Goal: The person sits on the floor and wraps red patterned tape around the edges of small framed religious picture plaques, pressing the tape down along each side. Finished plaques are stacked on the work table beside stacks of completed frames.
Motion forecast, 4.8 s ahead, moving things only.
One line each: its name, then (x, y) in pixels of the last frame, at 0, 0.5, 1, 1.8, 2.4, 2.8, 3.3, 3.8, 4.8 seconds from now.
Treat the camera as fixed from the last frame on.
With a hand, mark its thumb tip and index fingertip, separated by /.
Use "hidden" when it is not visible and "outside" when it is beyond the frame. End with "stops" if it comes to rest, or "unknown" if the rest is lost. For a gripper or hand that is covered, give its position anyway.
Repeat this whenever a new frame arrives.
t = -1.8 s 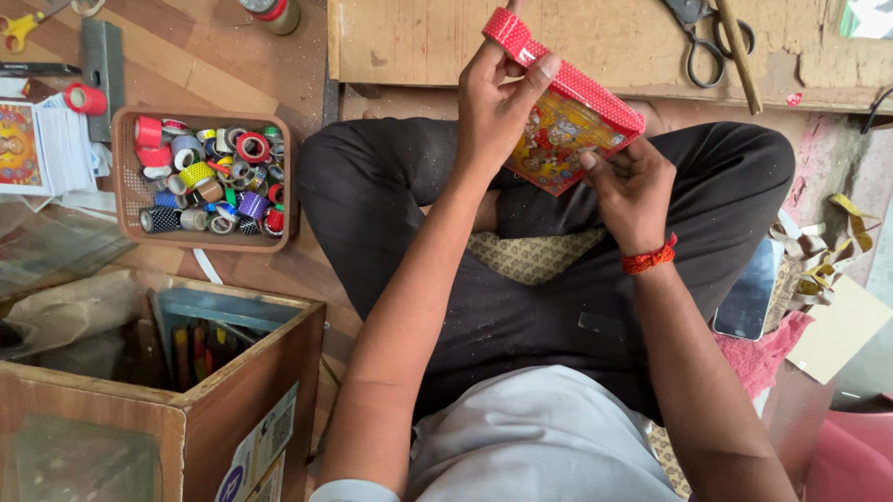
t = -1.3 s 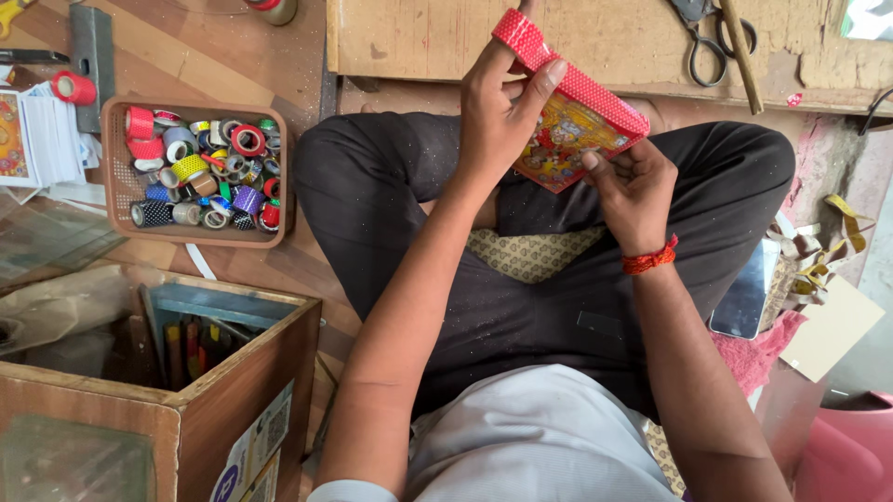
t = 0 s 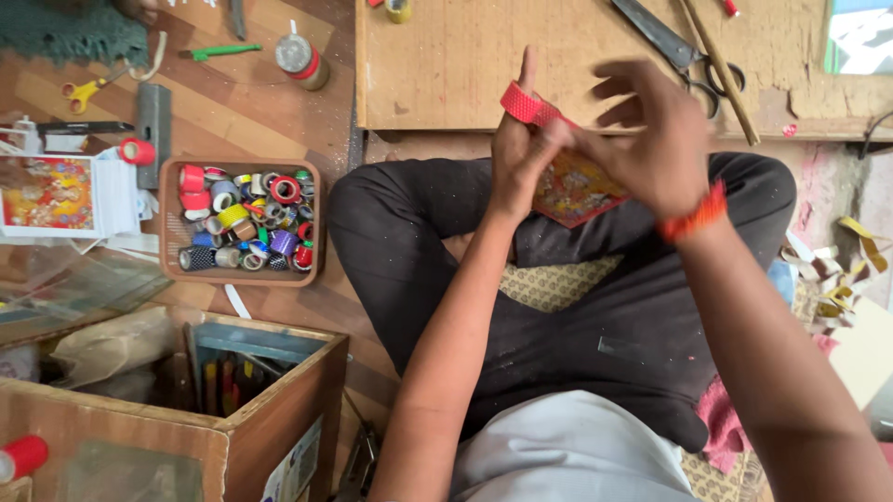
red-edged picture plaque: (575, 181) (563, 177) (578, 188) (553, 192) (566, 198) (593, 206) (580, 214) (578, 217) (578, 207)
red patterned tape roll: (522, 102) (513, 117) (516, 119) (493, 148) (479, 151) (507, 158) (528, 171) (496, 167) (515, 171)
small flat cutting blade: (622, 347) (622, 347) (624, 353) (597, 99) (620, 282) (631, 368) (622, 348) stops
left hand: (558, 123)/(523, 55) (559, 121)/(518, 71) (574, 134)/(520, 79) (563, 189)/(487, 110) (563, 187)/(465, 119) (564, 190)/(510, 122) (604, 215)/(524, 128) (568, 205)/(496, 130) (567, 201)/(527, 138)
right hand: (569, 134)/(595, 88) (585, 190)/(578, 139) (652, 365)/(649, 321) (548, 137)/(585, 114) (599, 158)/(634, 142) (637, 337)/(628, 315) (606, 227)/(594, 188) (627, 234)/(628, 211) (594, 222)/(611, 176)

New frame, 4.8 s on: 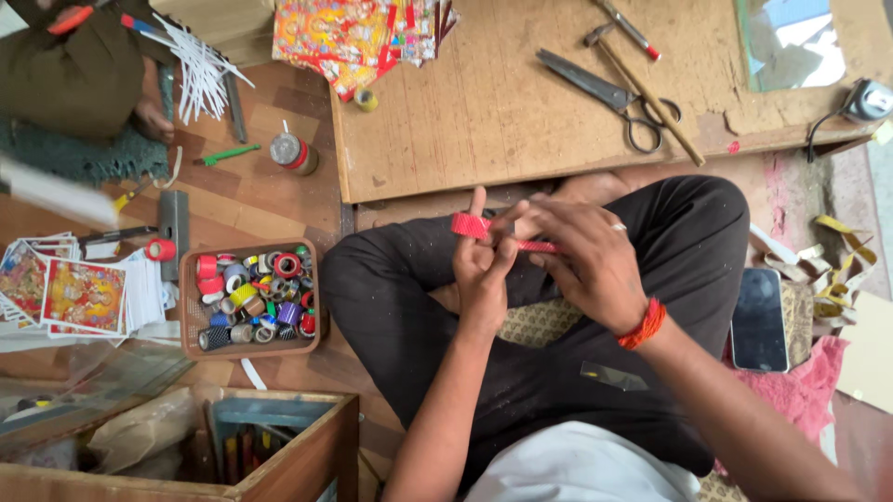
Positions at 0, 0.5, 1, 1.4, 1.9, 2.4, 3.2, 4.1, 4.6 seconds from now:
red-edged picture plaque: (537, 247) (505, 141) outside outside hidden hidden hidden hidden hidden
red patterned tape roll: (470, 224) (365, 165) (381, 150) (374, 145) stops
cardboard backing sheet: hidden outside outside outside outside outside (494, 128) (496, 143) (496, 143)
left hand: (512, 246)/(477, 195) (382, 159)/(376, 147) (391, 160)/(364, 148) (347, 134)/(323, 120) (295, 135)/(296, 127) (295, 139)/(297, 132) (373, 119)/(351, 97) (468, 178)/(455, 151) (308, 15)/(281, 18)
right hand: (539, 260)/(541, 220) (542, 182)/(541, 176) outside (360, 51)/(358, 43) outside outside (537, 148)/(549, 136) unknown

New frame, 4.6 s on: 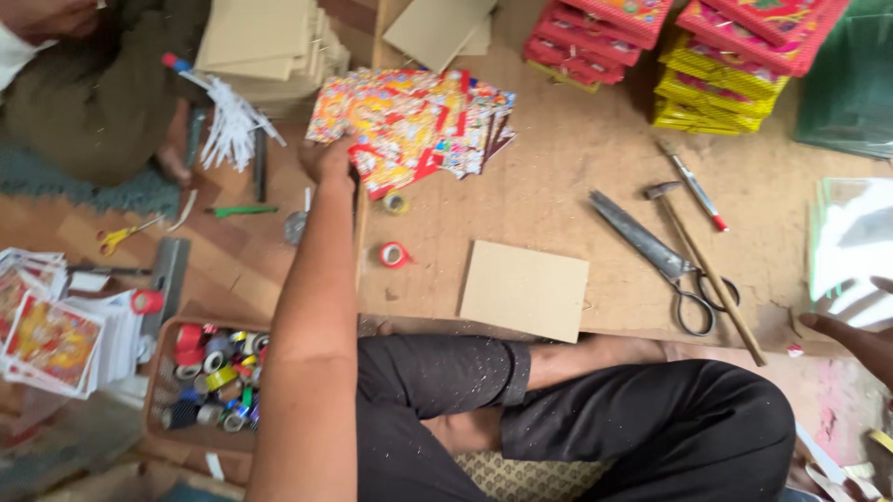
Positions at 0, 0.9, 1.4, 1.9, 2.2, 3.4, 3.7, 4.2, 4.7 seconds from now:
colourful deity picture print: (363, 112) (364, 125) (419, 147) (519, 308) (518, 314) (535, 284) (534, 284) (536, 296) (538, 295)
clear glass pane: (854, 251) (854, 251) (854, 251) (855, 272) (583, 312) (534, 285) (534, 285) (536, 297) (538, 296)
left hand: (352, 114)/(322, 110) (321, 132)/(319, 139) (392, 138)/(406, 128) (558, 282)/(592, 268) (471, 347)/(446, 287) (491, 322)/(486, 278) (487, 320)/(483, 289) (488, 294)/(467, 251) (503, 297)/(486, 246)

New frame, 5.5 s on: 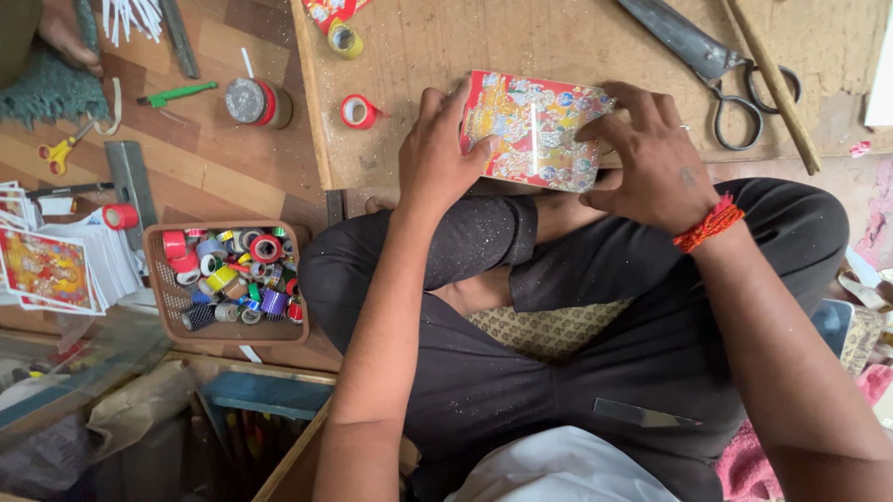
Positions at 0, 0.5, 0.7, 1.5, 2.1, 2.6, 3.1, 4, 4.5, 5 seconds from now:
red patterned tape roll: (357, 112) (357, 112) (357, 112) (357, 112) (357, 112) (404, 124) (558, 201) (585, 237) stops
left hand: (495, 143)/(465, 78) (470, 178)/(466, 141) (469, 173)/(463, 141) (470, 164)/(450, 133) (336, 154)/(319, 127) (391, 146)/(384, 130) (510, 210)/(527, 204) (444, 146)/(436, 147) (451, 142)/(442, 143) (453, 142)/(444, 148)
right hand: (592, 195)/(585, 134) (580, 212)/(571, 140) (596, 192)/(581, 144) (605, 155)/(598, 130) (620, 167)/(630, 116) (552, 145)/(543, 114) (537, 180)/(536, 157) (578, 247)/(572, 220) (576, 247)/(571, 222) (580, 241)/(568, 211)

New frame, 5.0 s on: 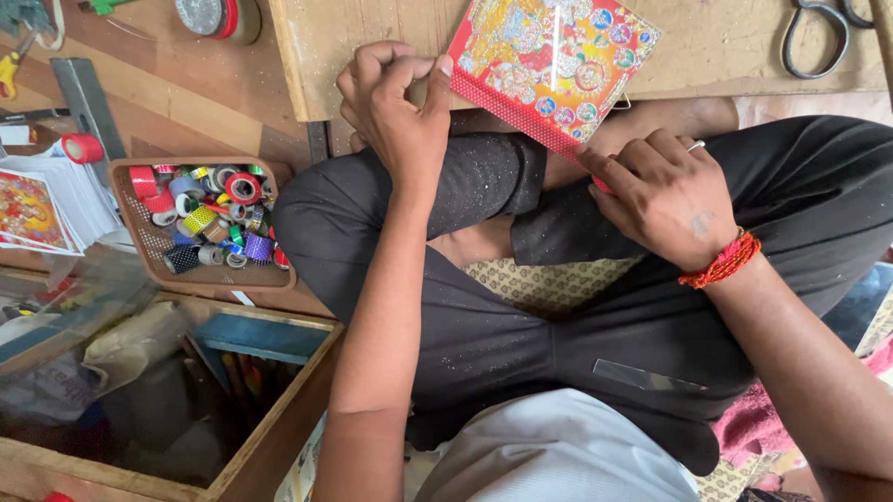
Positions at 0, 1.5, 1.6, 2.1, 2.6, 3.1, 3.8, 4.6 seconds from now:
red patterned tape roll: (601, 183) (596, 158) stops
colourful deity picture print: (554, 56) (549, 65) (548, 63) (543, 79) (541, 77) (530, 71) (536, 68) (539, 86)
clear glass pane: (554, 56) (549, 65) (548, 63) (543, 79) (541, 77) (530, 71) (536, 68) (539, 86)
left hand: (448, 63)/(437, 71) (520, 107)/(448, 27) (460, 68)/outside (468, 124)/(446, 82) (464, 139)/(442, 95) (427, 134)/(437, 101) (442, 150)/(431, 119) (447, 122)/(431, 79)
right hand: (597, 191)/(586, 155) (605, 140)/(559, 115) (598, 140)/(562, 118) (572, 150)/(571, 133) (572, 170)/(549, 125) (511, 153)/(495, 102) (471, 156)/(465, 90) (472, 261)/(481, 185)

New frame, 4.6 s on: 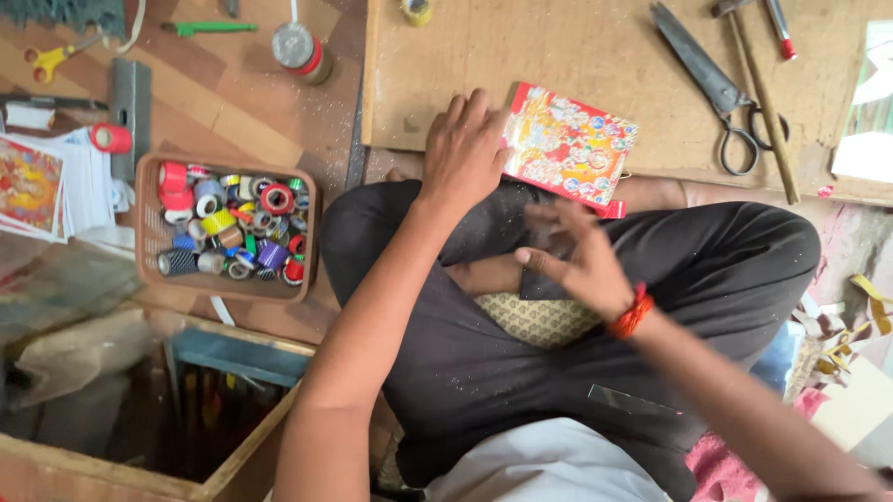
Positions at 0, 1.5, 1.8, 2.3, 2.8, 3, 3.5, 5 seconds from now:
red patterned tape roll: (613, 209) (630, 220) (599, 204) (540, 200) (543, 199) (535, 203) (511, 208) (518, 240)
colourful deity picture print: (569, 145) (640, 279) (624, 267) (615, 261) (609, 255) (630, 274) (593, 256) (654, 336)
clear glass pane: (569, 145) (640, 279) (624, 267) (615, 261) (609, 255) (630, 274) (593, 256) (654, 336)
left hand: (509, 152)/(506, 119) (636, 231)/(618, 219) (610, 212)/(590, 220) (587, 226)/(578, 197) (623, 268)/(556, 162) (613, 260)/(548, 167) (590, 256)/(506, 170) (585, 311)/(530, 205)
right hand: (519, 259)/(530, 202) (640, 296)/(658, 273) (635, 288)/(654, 270) (623, 280)/(639, 265) (610, 278)/(637, 236) (609, 285)/(627, 243) (623, 266)/(619, 240) (770, 396)/(850, 440)

